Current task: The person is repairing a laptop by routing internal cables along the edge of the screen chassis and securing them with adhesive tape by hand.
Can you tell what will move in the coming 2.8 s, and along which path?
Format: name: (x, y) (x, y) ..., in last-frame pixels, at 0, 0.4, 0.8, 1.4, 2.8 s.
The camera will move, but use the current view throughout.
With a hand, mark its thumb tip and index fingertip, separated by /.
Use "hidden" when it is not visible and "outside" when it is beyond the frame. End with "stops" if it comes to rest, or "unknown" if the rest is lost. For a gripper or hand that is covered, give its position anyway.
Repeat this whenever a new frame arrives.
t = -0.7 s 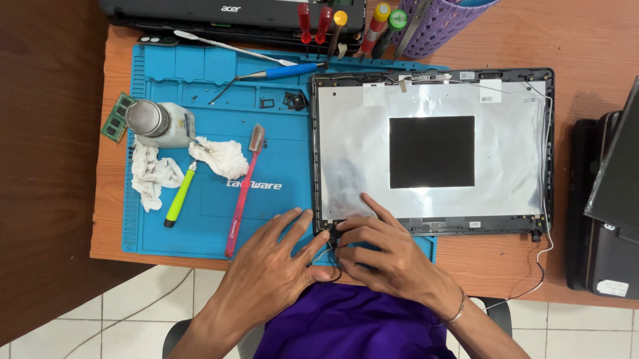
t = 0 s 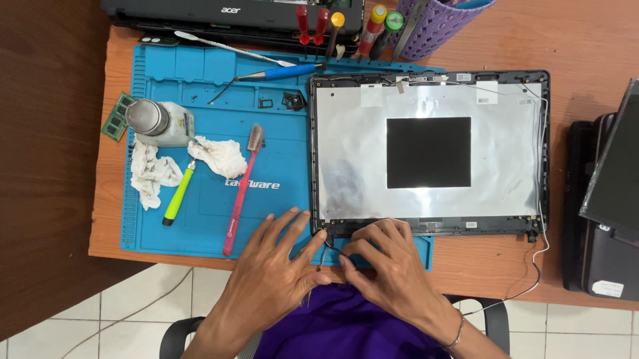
laptop display cable with connector: (329, 253) (330, 266) (336, 265) (342, 254) (336, 258)
right hand: (343, 262)/(348, 253) (355, 251)/(354, 240) (326, 277)/(349, 244) (348, 271)/(351, 251) (402, 228)/(396, 216)

